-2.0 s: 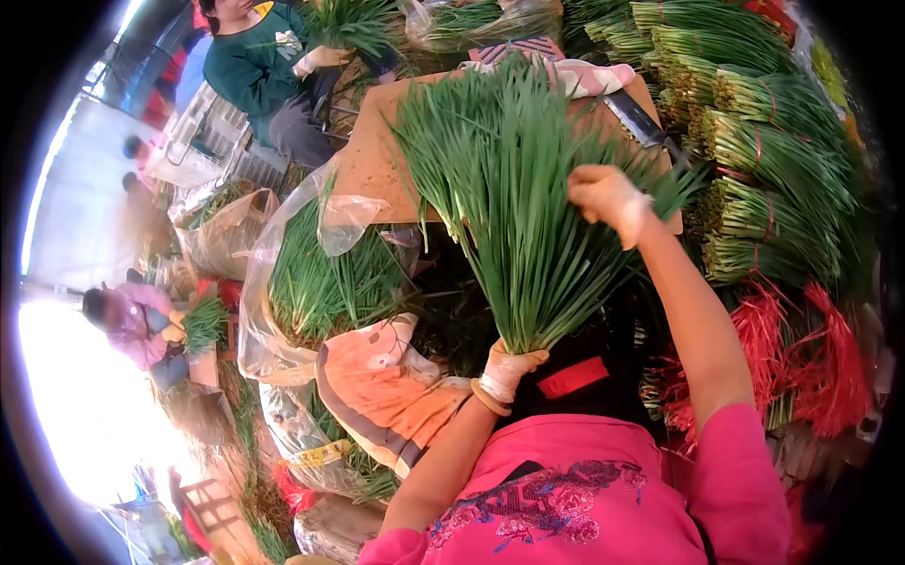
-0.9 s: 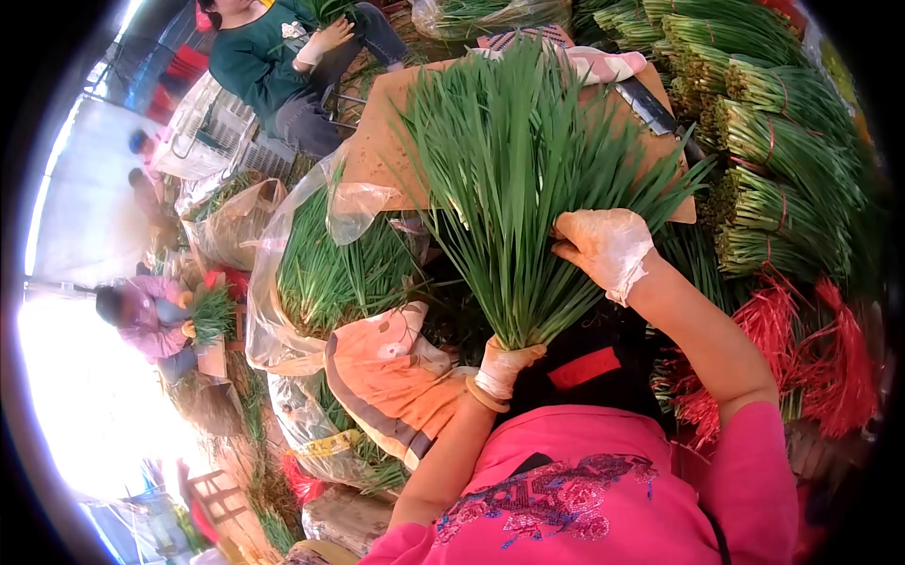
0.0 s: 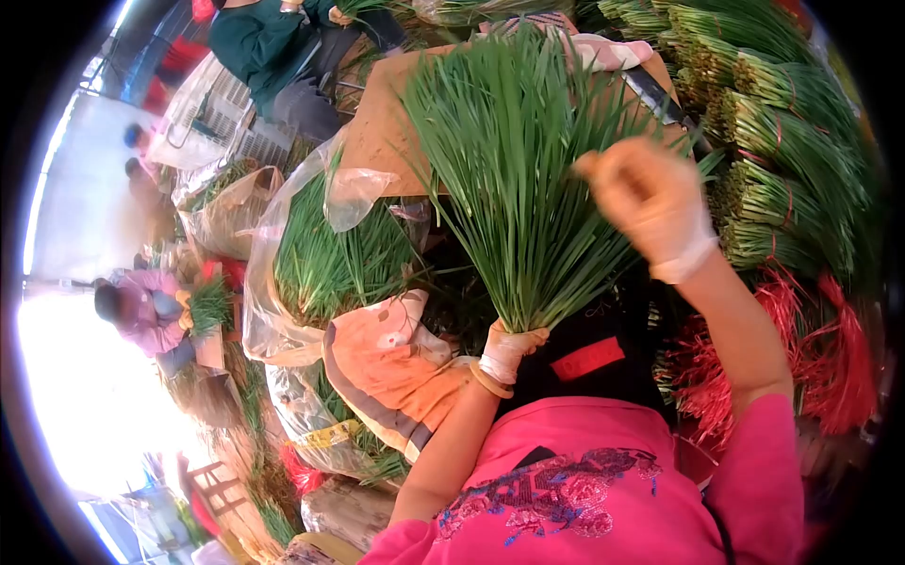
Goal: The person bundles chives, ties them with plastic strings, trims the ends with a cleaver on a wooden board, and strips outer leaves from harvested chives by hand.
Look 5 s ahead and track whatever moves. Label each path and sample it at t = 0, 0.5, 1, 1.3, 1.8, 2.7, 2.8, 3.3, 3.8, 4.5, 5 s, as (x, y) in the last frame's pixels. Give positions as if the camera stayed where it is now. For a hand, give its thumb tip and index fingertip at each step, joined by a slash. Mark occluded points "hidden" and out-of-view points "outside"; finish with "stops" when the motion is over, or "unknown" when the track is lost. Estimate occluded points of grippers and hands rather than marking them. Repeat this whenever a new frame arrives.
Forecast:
large bunch of green chives: (526, 195) (531, 199) (530, 197) (531, 200) (544, 197) (631, 206) (625, 209) (642, 191) (632, 188) (486, 172) (350, 261)
left hand: (545, 331)/(542, 323) (545, 334)/(545, 322) (542, 334)/(541, 321) (539, 342)/(547, 322) (556, 341)/(548, 320) (577, 260)/(567, 245) (591, 257)/(599, 259) (623, 276)/(638, 287) (634, 316)/(636, 308) (533, 342)/(533, 326) (464, 408)/(467, 368)
right hand: (602, 179)/(602, 178) (594, 256)/(576, 213) (648, 164)/(652, 152) (647, 312)/(641, 293) (566, 340)/(552, 309) (618, 276)/(593, 271) (613, 281)/(595, 276) (635, 268)/(611, 288) (689, 306)/(683, 299) (820, 249)/(799, 251) (527, 223)/(460, 184)

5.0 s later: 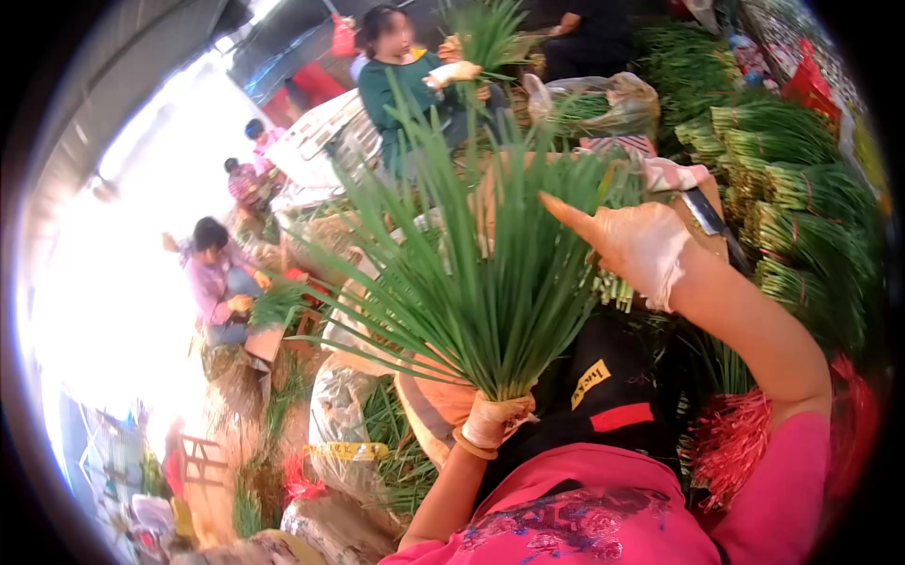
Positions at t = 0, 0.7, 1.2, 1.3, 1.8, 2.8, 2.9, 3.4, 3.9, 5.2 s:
large bunch of green chives: (474, 275) (355, 341) (364, 302) (370, 289) (455, 183) (600, 187) (600, 187) (600, 187) (600, 187) (607, 225)
left hand: (526, 404)/(533, 378) (384, 375)/(396, 343) (397, 359)/(405, 332) (405, 350)/(414, 324) (486, 252)/(496, 236) (599, 264)/(614, 288) (573, 272)/(589, 292) (494, 316)/(501, 322) (506, 220)/(505, 221) (547, 222)/(524, 203)
right hand: (604, 249)/(575, 223) (629, 432)/(573, 382) (634, 247)/(647, 247) (630, 248)/(643, 251) (643, 261)/(654, 277) (566, 195)/(560, 191) (542, 199)/(538, 193) (453, 217)/(446, 217) (683, 244)/(683, 251) (654, 230)/(662, 221)

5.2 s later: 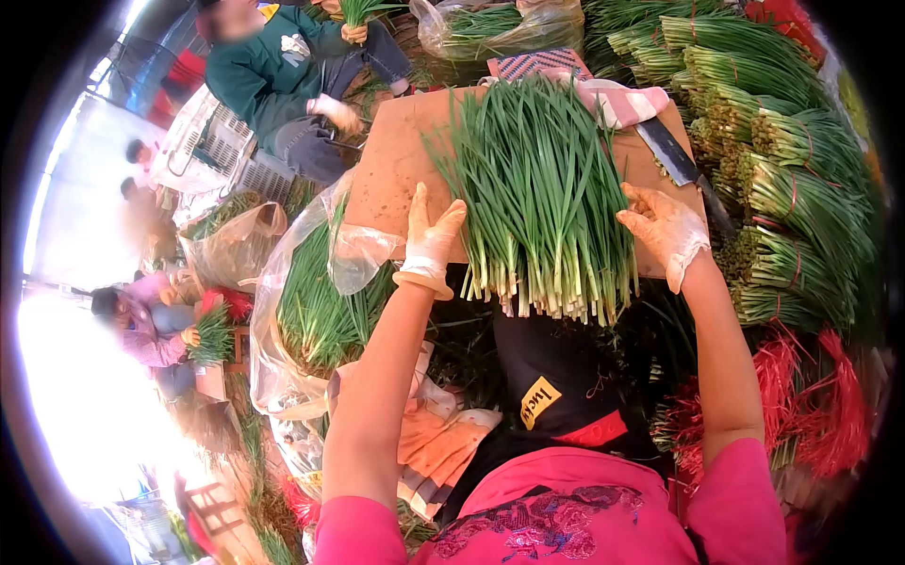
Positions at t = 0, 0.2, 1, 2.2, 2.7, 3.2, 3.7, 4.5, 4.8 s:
large bunch of green chives: (549, 201) (549, 201) (523, 192) stops
small bunch of loose chives: hidden hidden (626, 205) (655, 181) (645, 179) (642, 181) (649, 174) stops
left hand: (459, 209)/(422, 182) (492, 207)/(470, 160) (573, 257)/(594, 250) (599, 268)/(621, 250) (590, 273)/(594, 258) (591, 274)/(593, 260) (591, 272)/(598, 258) (673, 385)/(663, 377) (681, 422)/(679, 395)
right hand: (625, 213)/(631, 189) (646, 225)/(657, 213) (630, 278)/(618, 288) (576, 311)/(576, 301) (682, 232)/(677, 217) (702, 164)/(693, 167) (624, 333)/(628, 318) (705, 415)/(701, 392) (704, 414)/(706, 402)

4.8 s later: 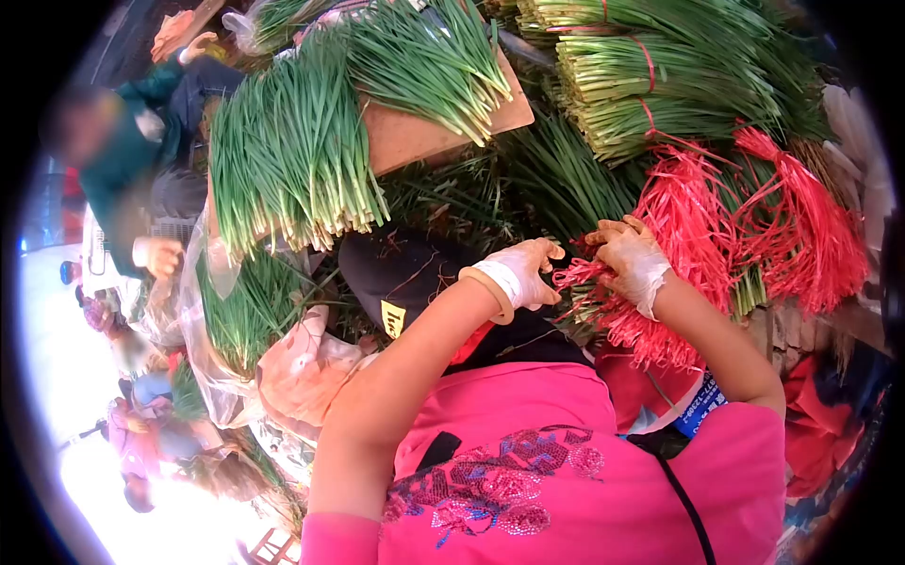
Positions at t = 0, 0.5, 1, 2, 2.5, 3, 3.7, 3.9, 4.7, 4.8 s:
red plastic string: (577, 273) (557, 269) (311, 340) (361, 238) (334, 233) (309, 276) (371, 262) (308, 252) (272, 215) (272, 214)
left hand: (561, 295)/(555, 264) (512, 284)/(509, 284) (286, 358)/(282, 355) (342, 253)/(343, 249) (317, 246)/(312, 242) (296, 289)/(291, 287) (336, 292)/(338, 295) (305, 256)/(311, 257) (259, 217)/(257, 221) (257, 214)/(255, 218)
right hand: (605, 278)/(601, 263) (607, 269)/(602, 251) (489, 249)/(468, 230) (268, 154)/(265, 155) (277, 153)/(281, 159) (291, 162)/(283, 146) (424, 221)/(433, 227) (418, 202)/(425, 208) (374, 108)/(385, 105) (387, 116)/(396, 109)

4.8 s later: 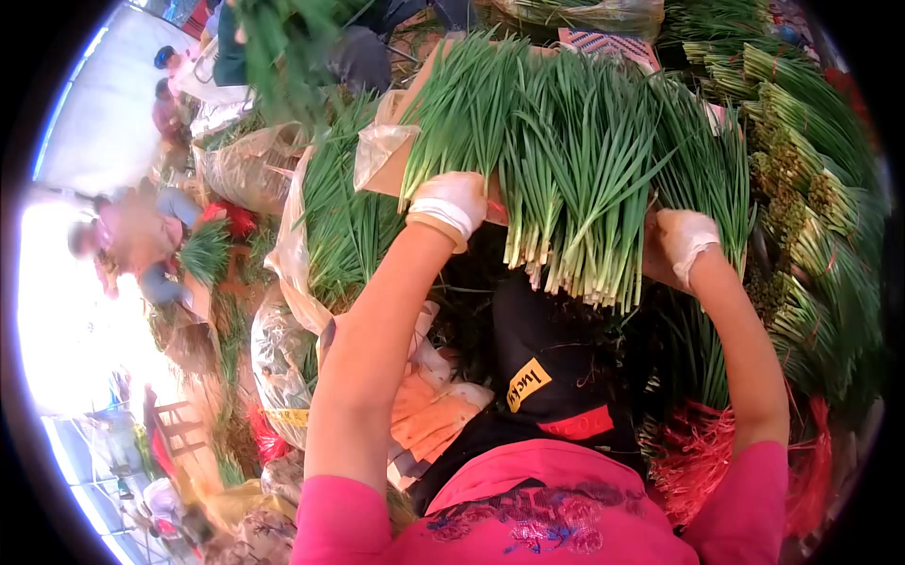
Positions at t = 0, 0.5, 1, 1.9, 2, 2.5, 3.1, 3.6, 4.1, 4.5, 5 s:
large bunch of green chives: (580, 177) (580, 177) (575, 150) (572, 153) (571, 153) (571, 157) (573, 160) (573, 158) (569, 177) (576, 169) (587, 170)
red plastic string: (496, 210) (654, 197) (537, 184) (526, 194) (527, 194) (529, 194) (535, 194) (535, 194) (572, 196) (575, 191) (551, 216)
left hand: (481, 196)/(470, 195) (510, 173)/(508, 178) (547, 188)/(541, 185) (521, 198)/(515, 179) (523, 199)/(515, 175) (523, 194)/(519, 179) (524, 197)/(525, 181) (530, 197)/(530, 182) (525, 191)/(523, 187) (534, 182)/(531, 171) (526, 184)/(517, 183)
right hand: (663, 228)/(669, 227) (674, 195)/(675, 193) (543, 181)/(545, 175) (548, 198)/(545, 188) (544, 189)/(545, 187) (546, 195)/(549, 193) (554, 189)/(553, 190) (578, 216)/(562, 198) (577, 148)/(571, 143) (622, 187)/(605, 195) (593, 258)/(592, 259)

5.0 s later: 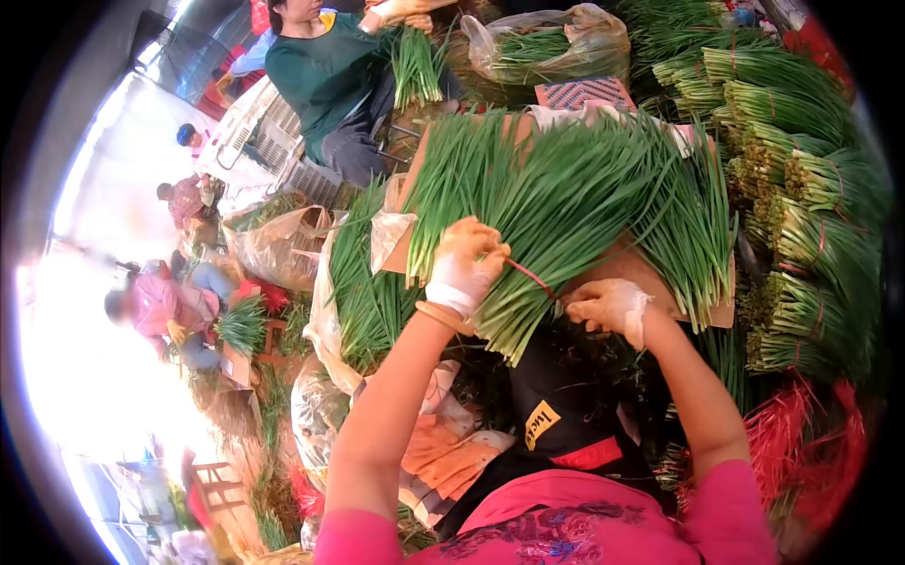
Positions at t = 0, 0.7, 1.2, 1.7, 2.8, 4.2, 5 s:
large bunch of green chives: (566, 226) (544, 230) (543, 216) (582, 223) (566, 270) (576, 231) (577, 230)
red plastic string: (530, 275) (505, 268) (491, 260) (550, 269) (544, 373) (570, 287) (573, 271)
left hand: (504, 252)/(496, 253) (491, 205)/(488, 203) (502, 304)/(463, 233) (538, 316)/(503, 233) (550, 313)/(532, 271) (488, 256)/(481, 252) (533, 263)/(534, 261)
right hand: (572, 305)/(577, 306) (558, 276)/(555, 278) (496, 265)/(491, 250) (594, 265)/(586, 272) (585, 326)/(578, 325) (625, 276)/(627, 276) (617, 277)/(614, 273)

